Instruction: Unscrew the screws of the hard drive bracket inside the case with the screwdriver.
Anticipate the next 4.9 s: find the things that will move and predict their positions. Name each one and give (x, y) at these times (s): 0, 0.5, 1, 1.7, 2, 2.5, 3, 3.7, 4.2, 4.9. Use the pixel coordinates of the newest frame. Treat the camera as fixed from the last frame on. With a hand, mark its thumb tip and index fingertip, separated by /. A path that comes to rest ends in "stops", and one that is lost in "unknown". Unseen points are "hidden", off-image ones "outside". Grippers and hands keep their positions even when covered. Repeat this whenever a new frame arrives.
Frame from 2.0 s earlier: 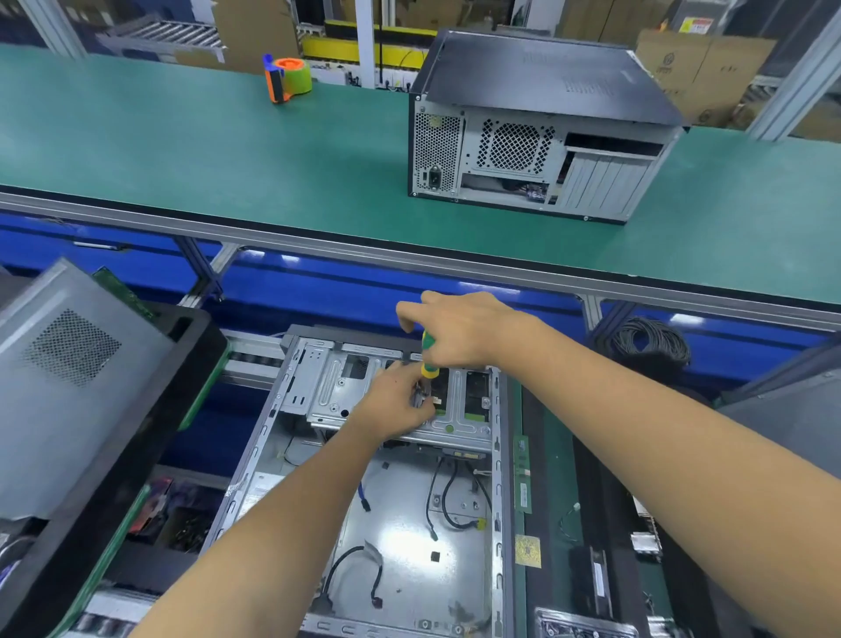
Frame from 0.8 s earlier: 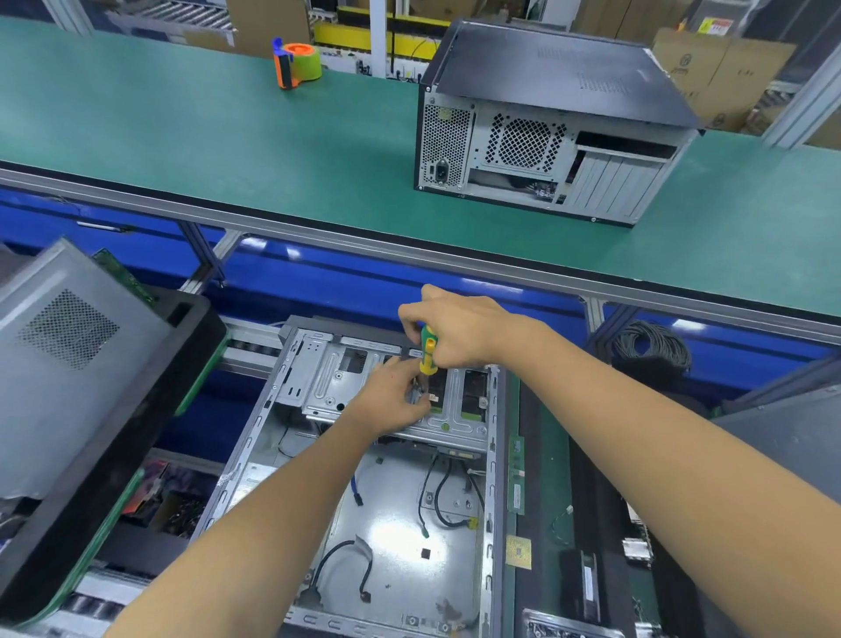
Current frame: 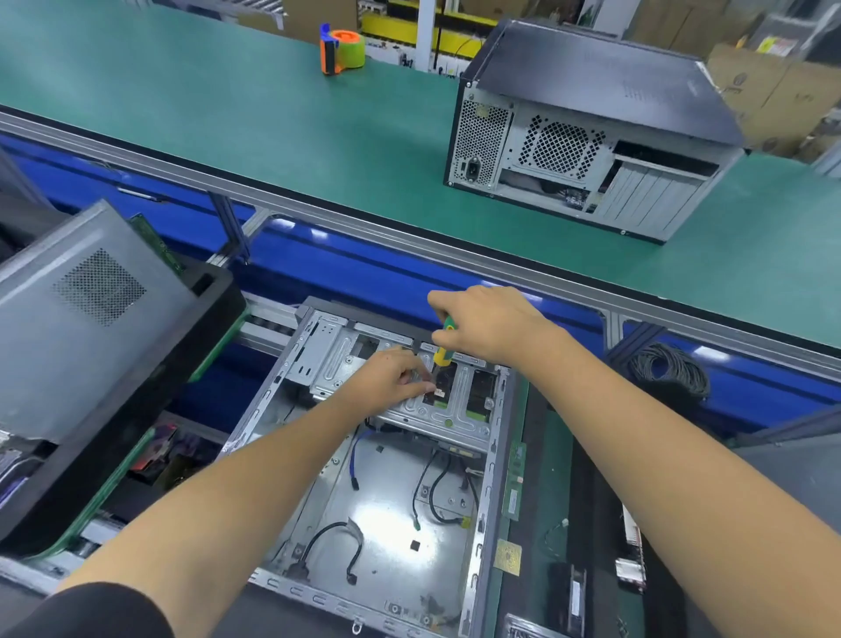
green and yellow screwdriver: (444, 350) (449, 345) (455, 345) (454, 353) (453, 358) (467, 374) (456, 377) (439, 377) stops
left hand: (435, 387)/(430, 384) (436, 387)/(431, 382) (433, 388)/(431, 384) (432, 380)/(425, 378) (432, 379)/(424, 378) (388, 338)/(393, 356) (390, 416)/(394, 432) (431, 415)/(415, 394) (428, 411)/(421, 405) (426, 410)/(418, 405)
right hand: (435, 332)/(450, 322) (446, 322)/(463, 315) (452, 321)/(470, 316) (450, 327)/(467, 323) (448, 332)/(465, 329) (464, 347)/(484, 343) (451, 350)/(470, 346) (430, 348)/(447, 345) (425, 338)/(444, 335) (421, 339)/(442, 336)

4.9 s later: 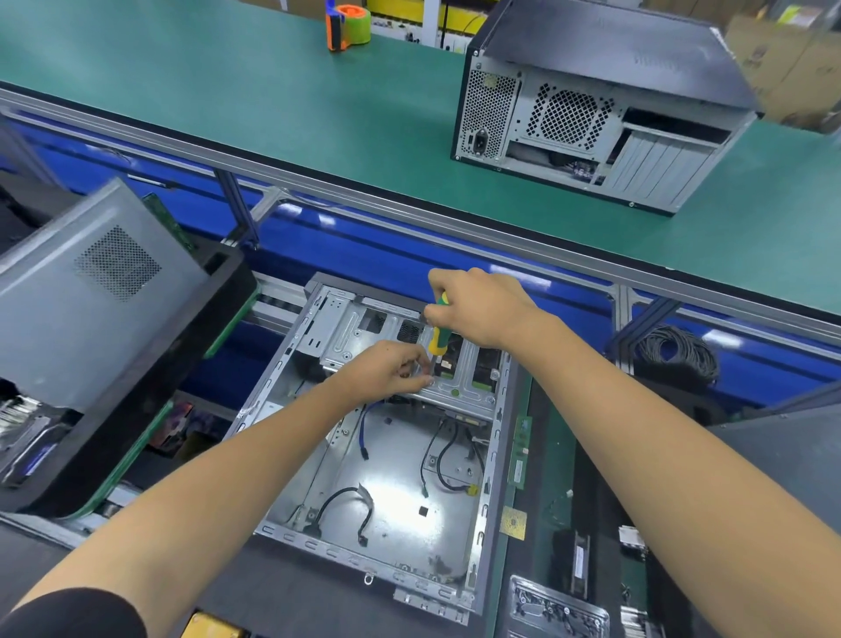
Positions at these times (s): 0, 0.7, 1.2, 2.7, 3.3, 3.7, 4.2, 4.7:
green and yellow screwdriver: (440, 339) (436, 341) (433, 348) (436, 346) (428, 352) stops
left hand: (433, 379)/(425, 374) (435, 381)/(427, 376) (435, 384)/(425, 379) (434, 388)/(425, 380) (434, 386)/(425, 378) (434, 390)/(426, 380) (428, 387)/(423, 376) (417, 354)/(422, 355)
right hand: (428, 306)/(448, 303) (423, 306)/(441, 305) (442, 343)/(425, 343) (455, 337)/(433, 327) (432, 327)/(442, 322) (444, 338)/(434, 329) (435, 343)/(419, 325) (448, 330)/(419, 323)

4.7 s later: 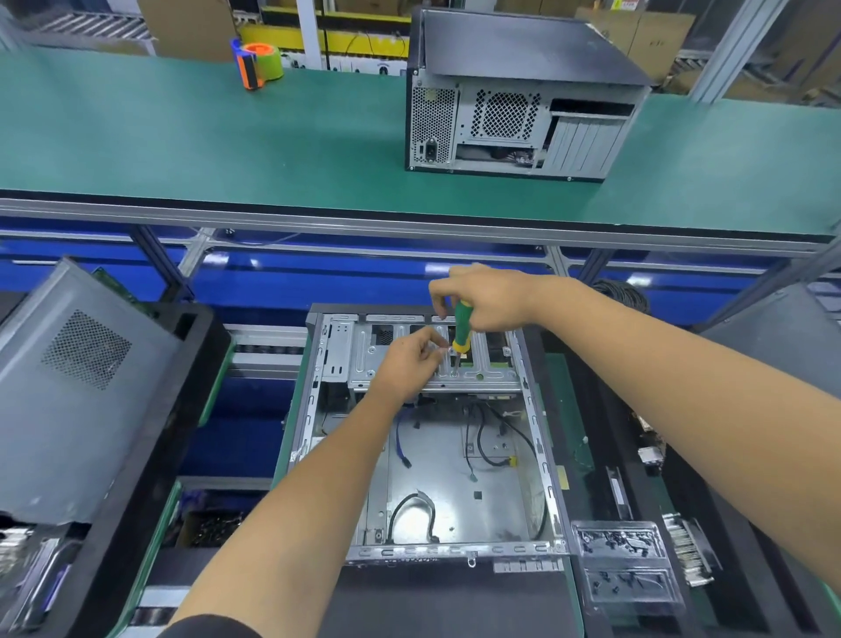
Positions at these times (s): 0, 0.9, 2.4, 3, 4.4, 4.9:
green and yellow screwdriver: (461, 335) (463, 337) (465, 345) (469, 342) (502, 346) (495, 355)
left hand: (438, 350)/(443, 350) (462, 376)/(453, 371) (464, 377)/(455, 373) (464, 377)/(454, 372) (454, 373)/(449, 372) (454, 362)/(450, 359)
right hand: (474, 316)/(448, 317) (466, 325)/(439, 313) (465, 330)/(439, 314) (457, 306)/(452, 294) (493, 316)/(506, 312) (482, 324)/(493, 320)

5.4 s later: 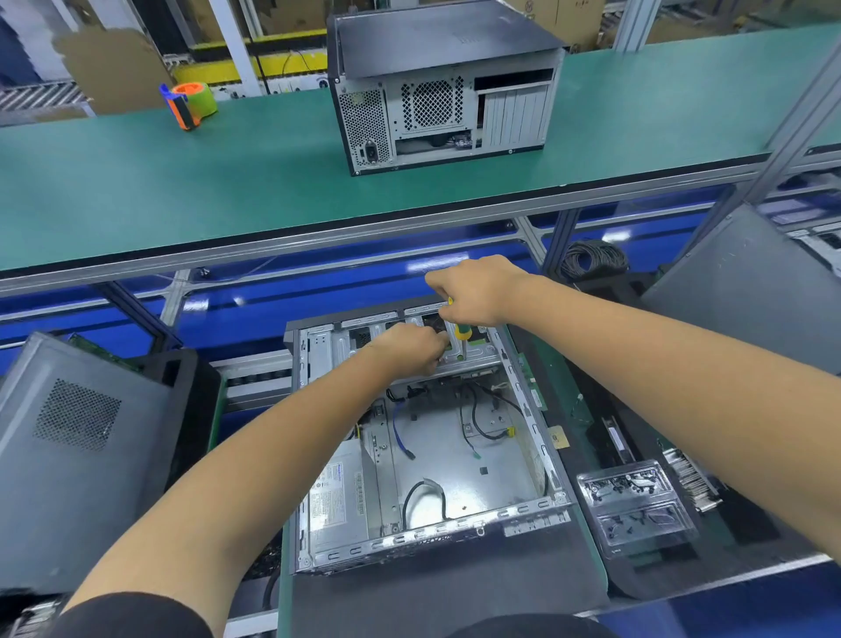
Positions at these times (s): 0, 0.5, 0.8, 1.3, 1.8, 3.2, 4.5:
green and yellow screwdriver: (463, 332) (462, 330) (462, 330) (466, 328) (462, 325) (508, 315) (527, 309)
left hand: (431, 348)/(427, 344) (429, 352)/(420, 348) (426, 355)/(418, 351) (419, 359)/(414, 351) (425, 334)/(419, 349) (621, 441)/(627, 458) (637, 485)/(635, 480)
right hand: (447, 303)/(454, 297) (445, 303)/(452, 297) (444, 301)/(453, 296) (449, 300)/(460, 294) (444, 299)/(454, 294) (503, 289)/(514, 281) (543, 289)/(554, 289)

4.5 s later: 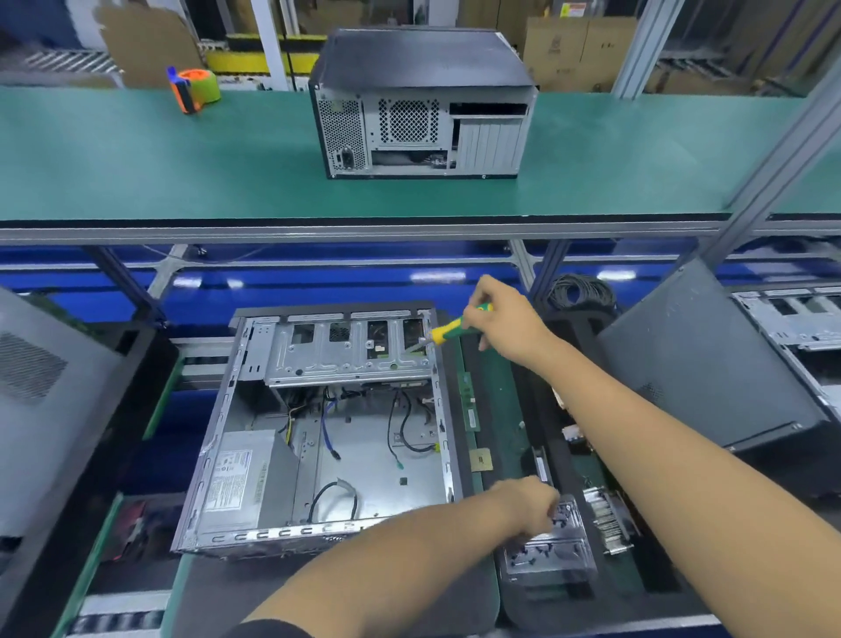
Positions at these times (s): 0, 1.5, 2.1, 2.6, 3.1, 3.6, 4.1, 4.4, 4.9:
green and yellow screwdriver: (449, 329) (440, 344) (417, 325) (417, 322) (409, 318) (414, 319) (413, 321) stops
left hand: (541, 517)/(542, 512) (423, 364)/(423, 355) stops
right hand: (466, 312)/(477, 313) (445, 349)/(446, 330) (412, 330)/(414, 321) (414, 323)/(414, 314) (414, 312)/(400, 301) (413, 293)/(424, 298) (407, 296)/(420, 298) (412, 306)/(403, 312) (409, 300)/(422, 302)

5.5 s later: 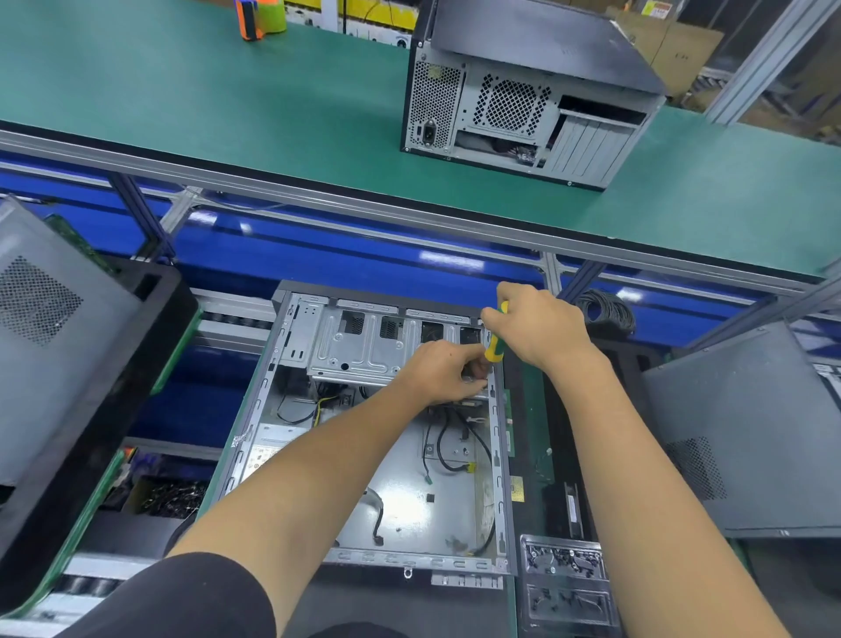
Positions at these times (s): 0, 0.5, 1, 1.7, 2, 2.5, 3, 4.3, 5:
right hand: (495, 310)/(513, 318) (486, 319)/(500, 324) (492, 310)/(504, 319) (499, 326)/(496, 332) (498, 331)/(501, 328) (489, 330)/(504, 320) (492, 322)/(507, 320) (486, 295)/(496, 309) (487, 306)/(502, 317)

